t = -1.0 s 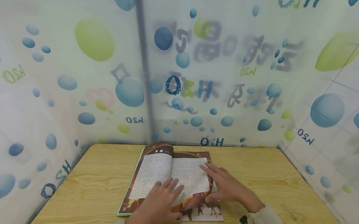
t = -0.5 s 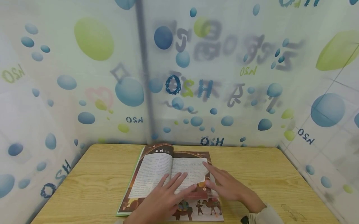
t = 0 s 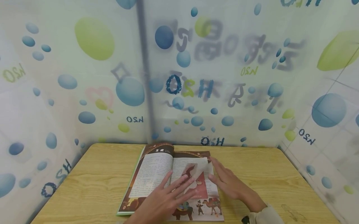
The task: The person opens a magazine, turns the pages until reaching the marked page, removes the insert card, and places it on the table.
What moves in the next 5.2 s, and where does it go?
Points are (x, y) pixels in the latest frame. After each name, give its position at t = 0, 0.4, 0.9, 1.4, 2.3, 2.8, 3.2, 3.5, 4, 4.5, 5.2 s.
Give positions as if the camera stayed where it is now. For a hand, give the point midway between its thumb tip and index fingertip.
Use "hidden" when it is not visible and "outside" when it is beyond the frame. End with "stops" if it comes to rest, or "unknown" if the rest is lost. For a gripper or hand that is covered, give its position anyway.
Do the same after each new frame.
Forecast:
left hand: (187, 205) (183, 199) (176, 198) (169, 200) (168, 193) stops
right hand: (207, 166) (204, 187) (204, 194) unknown

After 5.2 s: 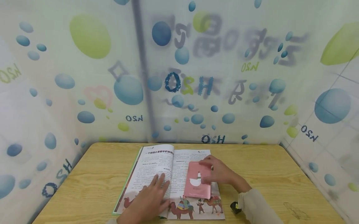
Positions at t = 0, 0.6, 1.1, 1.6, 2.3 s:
pink card with goose picture: (198, 180) (200, 180) (209, 179) (226, 178) (239, 183)
right hand: (196, 171) (200, 168) (208, 165) (223, 164) (235, 168)

